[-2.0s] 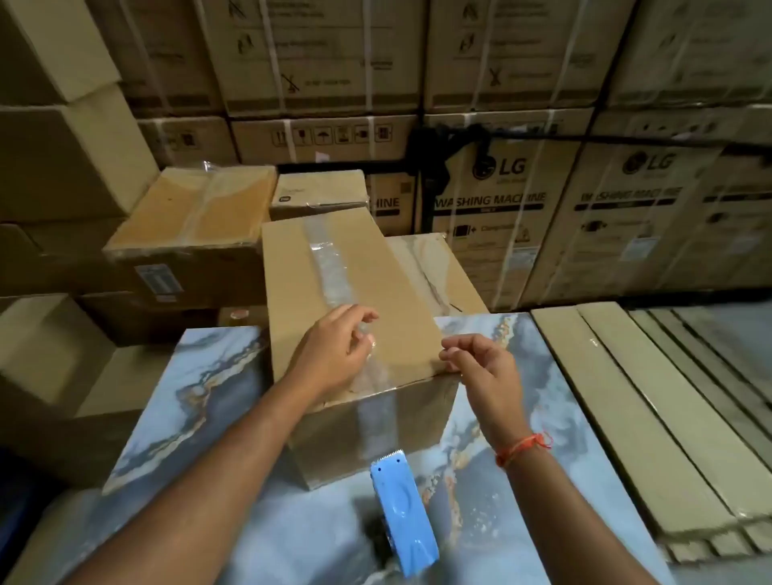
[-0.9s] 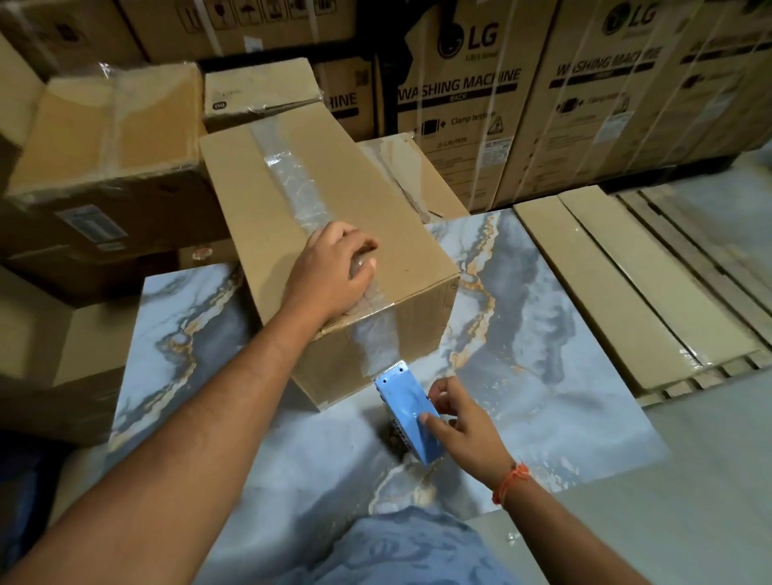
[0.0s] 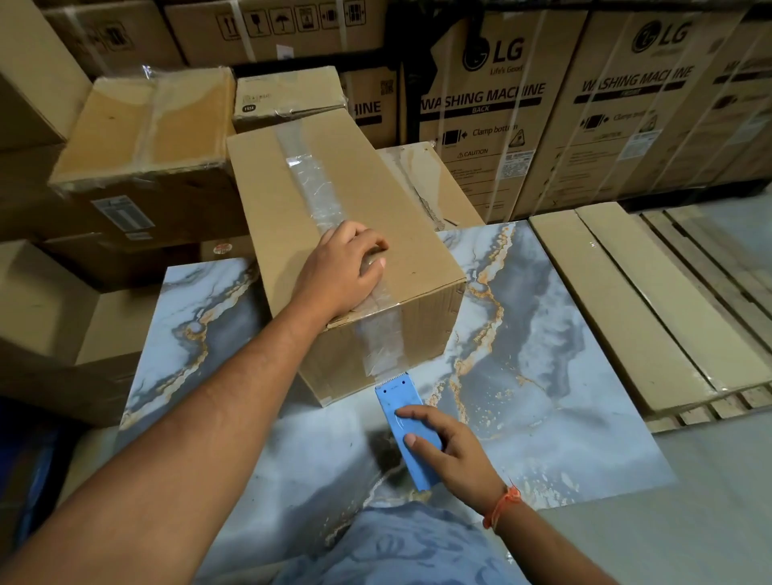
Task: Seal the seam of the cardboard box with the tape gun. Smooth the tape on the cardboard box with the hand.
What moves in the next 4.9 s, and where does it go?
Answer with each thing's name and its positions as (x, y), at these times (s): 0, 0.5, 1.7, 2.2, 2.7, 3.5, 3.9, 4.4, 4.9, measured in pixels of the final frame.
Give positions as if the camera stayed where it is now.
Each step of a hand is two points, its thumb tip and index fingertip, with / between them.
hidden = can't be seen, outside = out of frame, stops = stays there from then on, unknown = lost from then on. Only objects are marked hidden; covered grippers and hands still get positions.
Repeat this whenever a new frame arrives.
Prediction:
blue tape gun with clear tape roll: (408, 432) (426, 452) (418, 447) (417, 433) (416, 423) (501, 421) (508, 421) (503, 425) (503, 425)
left hand: (379, 258)/(383, 248) (379, 257)/(383, 245) (380, 256)/(383, 228) stops
right hand: (410, 435)/(400, 416) (427, 456)/(418, 426) (416, 437)/(406, 415) (408, 411)/(398, 396) (401, 382)/(393, 384) (483, 440)/(468, 408) (487, 443)/(477, 399) (339, 372)/(393, 330) (337, 347)/(387, 330)

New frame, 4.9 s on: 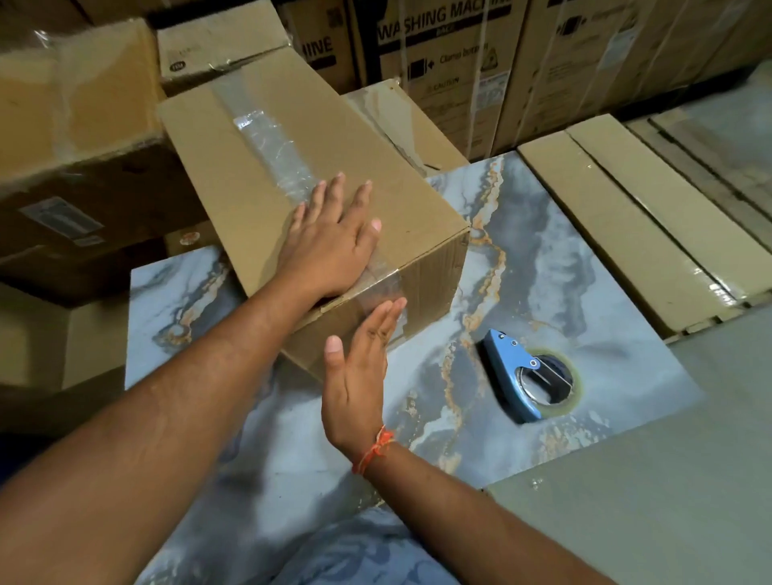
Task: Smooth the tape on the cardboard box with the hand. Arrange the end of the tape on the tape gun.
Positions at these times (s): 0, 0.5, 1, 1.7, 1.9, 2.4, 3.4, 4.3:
blue tape gun with clear tape roll: (528, 378) (528, 378) (528, 378) (533, 370) (542, 368) (558, 344) (501, 345) (489, 345)
left hand: (371, 217)/(364, 177) (373, 220)/(364, 178) (374, 221)/(364, 179) (411, 326)/(372, 257) (416, 336)/(372, 269) (497, 347)/(482, 341) (493, 360)/(468, 320) (498, 361)/(475, 312)
right hand: (337, 332)/(389, 300) (311, 329)/(381, 298) (336, 341)/(393, 318) (506, 396)/(502, 344) (518, 393)/(496, 341) (533, 378)/(511, 336) (523, 346)/(500, 315) (484, 341)/(474, 336)

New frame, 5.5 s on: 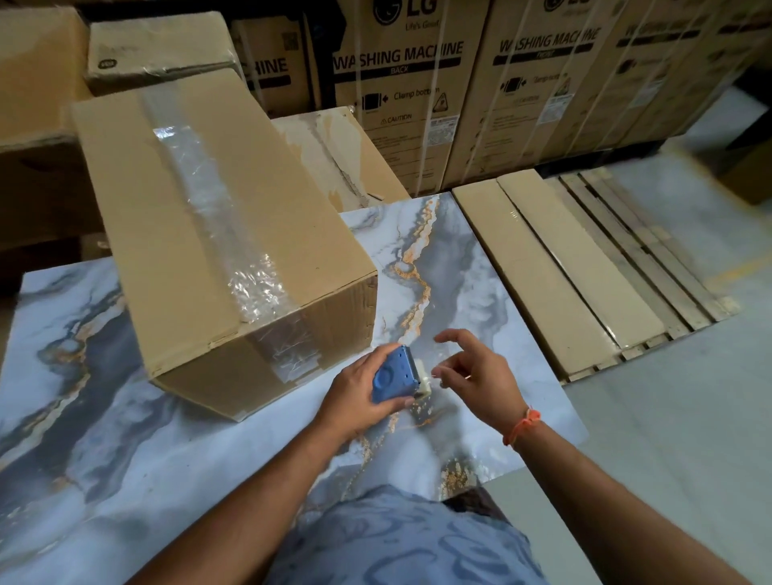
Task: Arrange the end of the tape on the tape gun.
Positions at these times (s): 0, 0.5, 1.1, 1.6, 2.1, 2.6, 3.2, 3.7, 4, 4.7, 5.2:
blue tape gun with clear tape roll: (397, 376) (407, 376) (396, 364) (368, 367) (403, 368) (444, 362) (434, 374) stops
left hand: (415, 400)/(398, 344) (444, 394)/(413, 346) (437, 381)/(409, 335) (400, 383)/(378, 336) (423, 383)/(416, 339) (468, 368)/(452, 348) (463, 336)/(448, 334) (499, 327)/(498, 326) (488, 327)/(484, 331) (473, 324)/(465, 324) (472, 337)/(459, 339)
right hand: (440, 370)/(438, 344) (457, 361)/(451, 357) (469, 336)/(466, 338) (496, 321)/(492, 322) (525, 328)/(521, 325) (539, 323)/(531, 306) (538, 321)/(523, 288) (520, 330)/(522, 293) (505, 352)/(527, 344) (488, 354)/(497, 345) (483, 362)/(484, 353)

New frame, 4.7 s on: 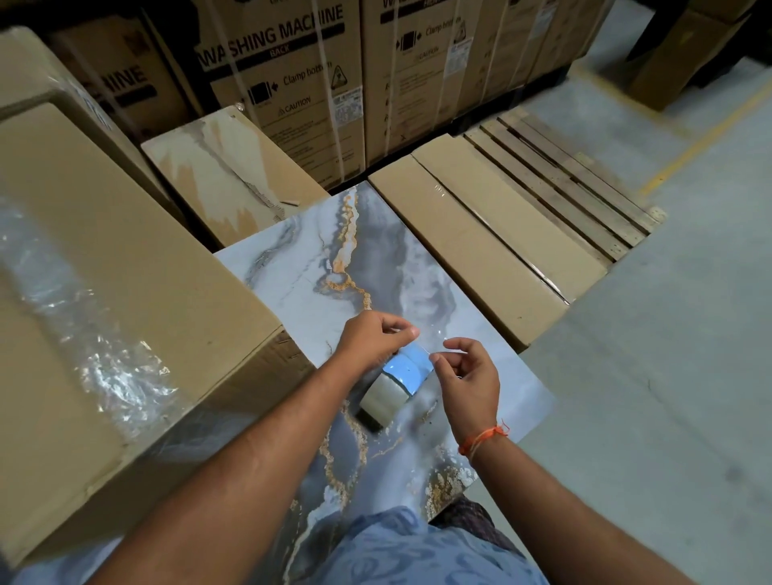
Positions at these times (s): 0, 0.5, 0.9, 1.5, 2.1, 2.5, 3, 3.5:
blue tape gun with clear tape roll: (393, 387) (393, 387) (390, 388) (392, 387) (392, 385) (391, 386) (391, 386) (410, 378)
left hand: (417, 330)/(410, 329) (420, 343)/(408, 347) (415, 346)/(403, 351) (412, 352)/(405, 349) (399, 359)/(416, 354) (402, 355)/(419, 360) (407, 359)/(416, 360) (426, 383)/(432, 372)
right hand: (439, 359)/(446, 347) (437, 369)/(436, 358) (426, 380)/(423, 361) (430, 380)/(419, 362) (432, 369)/(426, 356) (436, 371)/(429, 360) (435, 375)/(427, 367) (479, 385)/(469, 374)

